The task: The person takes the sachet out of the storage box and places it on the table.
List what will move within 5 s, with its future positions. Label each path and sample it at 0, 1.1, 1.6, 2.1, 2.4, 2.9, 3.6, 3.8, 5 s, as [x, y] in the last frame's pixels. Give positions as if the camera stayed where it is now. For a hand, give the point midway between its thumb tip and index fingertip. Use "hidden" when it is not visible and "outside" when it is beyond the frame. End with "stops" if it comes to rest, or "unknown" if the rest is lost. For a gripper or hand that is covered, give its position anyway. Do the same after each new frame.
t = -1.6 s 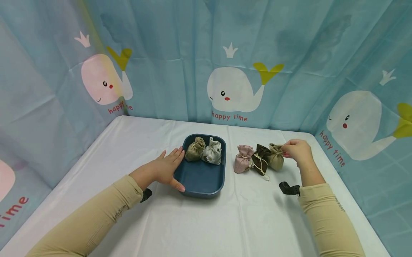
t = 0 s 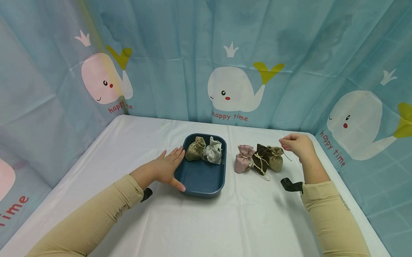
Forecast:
white floral sachet: [212, 152] [212, 152] [212, 152] [212, 152] [212, 153] [211, 153] [213, 153] [214, 152] [227, 143]
right hand: [278, 140] [236, 137] [222, 141] [214, 147] [212, 150] [212, 150] [214, 146] [214, 145] [231, 136]

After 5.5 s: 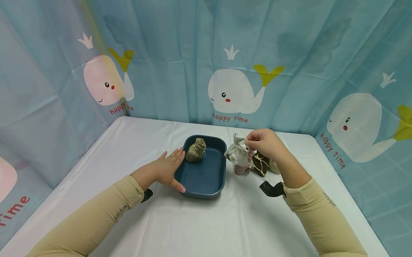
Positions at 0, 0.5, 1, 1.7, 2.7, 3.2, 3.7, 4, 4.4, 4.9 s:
white floral sachet: [238, 152] [246, 164] [248, 173] [248, 176] stops
right hand: [242, 145] [252, 158] [253, 167] [254, 169] [244, 153] [222, 147] [207, 143] [202, 141] [199, 142] [198, 148]

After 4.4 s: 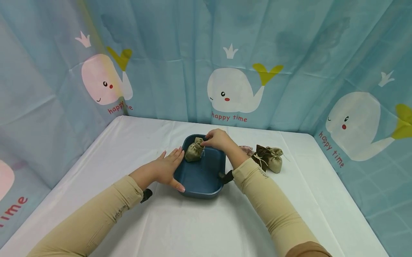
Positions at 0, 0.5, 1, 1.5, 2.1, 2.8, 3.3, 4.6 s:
khaki drawstring sachet: [194, 151] [195, 151] [195, 152] [197, 153] [200, 151] [212, 144] [223, 140] [269, 151]
right hand: [198, 141] [197, 147] [198, 147] [197, 147] [202, 144] [215, 137] [230, 133] [279, 145]

